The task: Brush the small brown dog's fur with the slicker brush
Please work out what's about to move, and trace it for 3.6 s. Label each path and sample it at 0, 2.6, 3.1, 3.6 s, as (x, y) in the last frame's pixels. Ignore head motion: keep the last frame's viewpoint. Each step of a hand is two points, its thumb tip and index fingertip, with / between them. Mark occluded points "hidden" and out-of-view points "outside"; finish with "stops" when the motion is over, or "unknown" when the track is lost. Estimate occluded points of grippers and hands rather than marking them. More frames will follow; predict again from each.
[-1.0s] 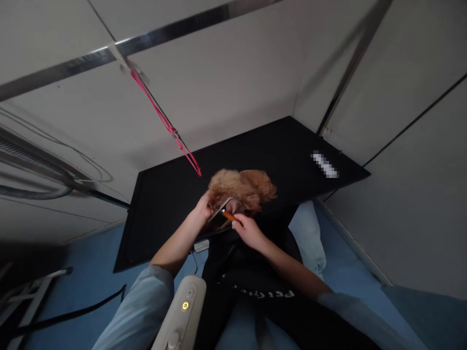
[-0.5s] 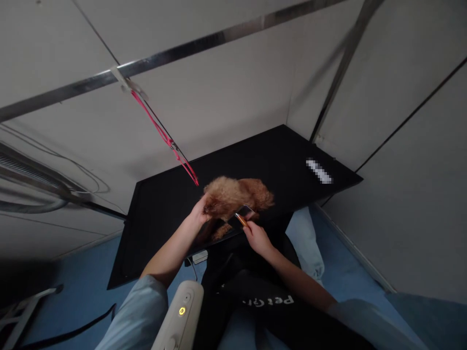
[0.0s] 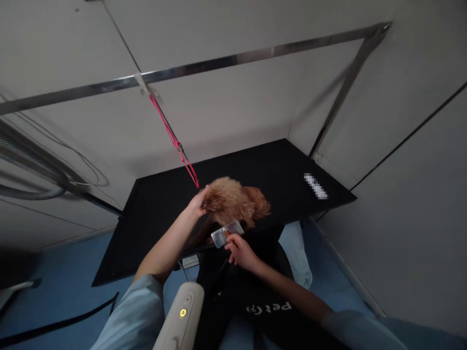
slicker brush with orange handle: (228, 235) (236, 243) (241, 227) (235, 231)
left hand: (210, 186)/(218, 187) (215, 199)/(226, 197) (218, 202)/(223, 204) (220, 202)/(227, 202)
right hand: (229, 237)/(226, 237) (233, 274)/(229, 256) (244, 233)/(242, 232) (249, 231)/(248, 230)

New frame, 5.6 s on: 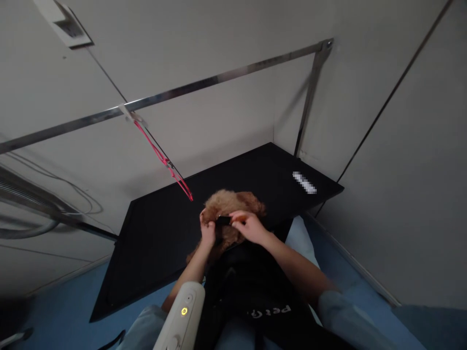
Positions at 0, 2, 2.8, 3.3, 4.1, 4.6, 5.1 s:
slicker brush with orange handle: (228, 222) (222, 255) (225, 237) (222, 258) (228, 227) (234, 254) (225, 246)
left hand: (214, 217)/(208, 210) (217, 194)/(217, 196) (219, 195)/(218, 197) (218, 194)/(217, 198) (221, 199)/(220, 202) stops
right hand: (237, 220)/(236, 219) (224, 257)/(225, 258) (223, 241)/(218, 235) (223, 262)/(217, 255) (223, 248)/(220, 242) (231, 269)/(227, 264) (223, 260)/(216, 252)

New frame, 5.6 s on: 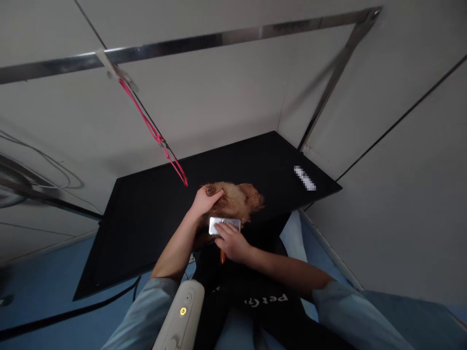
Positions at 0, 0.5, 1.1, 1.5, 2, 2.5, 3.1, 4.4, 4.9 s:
slicker brush with orange handle: (224, 231) (219, 249) (217, 257) (220, 231) (219, 259) (230, 228) (234, 259) (248, 214) (244, 219)
small brown dog: (232, 202) (231, 205) (231, 206) (231, 202) (231, 209) (230, 201) (227, 206) hidden (221, 213)
left hand: (222, 191)/(220, 192) (218, 185)/(216, 188) (220, 186)/(218, 189) (221, 188)/(219, 189) (221, 191)/(219, 194) (217, 192)/(216, 195) (202, 199)/(205, 198) unknown
right hand: (218, 247)/(216, 244) (216, 255)/(211, 249) (213, 257)/(212, 255) (214, 251)/(210, 247) (216, 261)/(215, 258) (225, 249)/(227, 247) (229, 255)/(233, 259) (245, 215)/(245, 213) (243, 221)/(242, 221)

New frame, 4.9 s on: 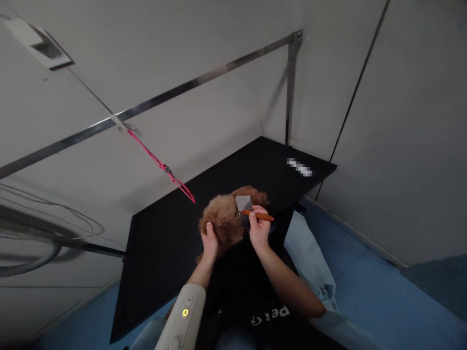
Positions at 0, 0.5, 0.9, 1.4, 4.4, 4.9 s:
slicker brush with orange handle: (249, 211) (244, 218) (236, 229) (241, 217) (233, 213) (237, 211)
small brown dog: (230, 216) (230, 215) (232, 211) (229, 212) (227, 199) (228, 198)
left hand: (207, 222)/(210, 218) (201, 221)/(213, 214) (202, 215)/(216, 211) (204, 219)/(215, 213) (208, 213)/(212, 209) unknown
right hand: (248, 213)/(248, 214) (247, 223)/(247, 222) (238, 231)/(240, 228) (243, 201)/(242, 206) (239, 210)/(238, 209) (239, 212)/(239, 211)

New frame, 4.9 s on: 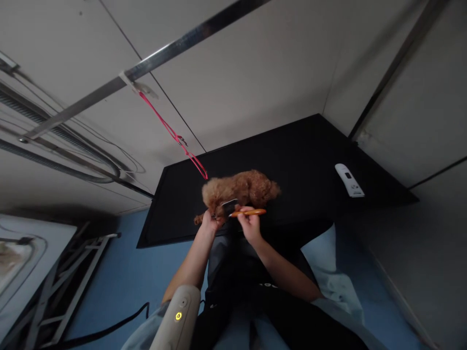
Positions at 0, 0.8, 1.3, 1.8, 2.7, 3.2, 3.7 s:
slicker brush with orange handle: (237, 210) (233, 214) (234, 216) (240, 215) (252, 213) (244, 217) (245, 215)

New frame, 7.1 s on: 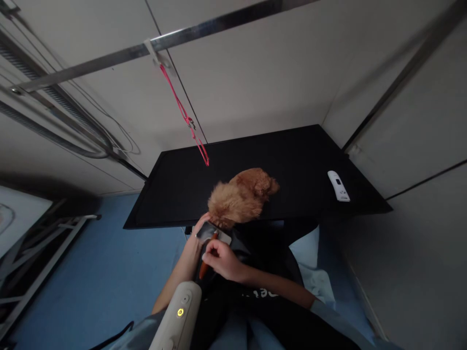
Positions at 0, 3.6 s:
slicker brush with orange handle: (212, 243) (222, 244)
right hand: (204, 253)/(210, 253) (225, 259)/(227, 259)

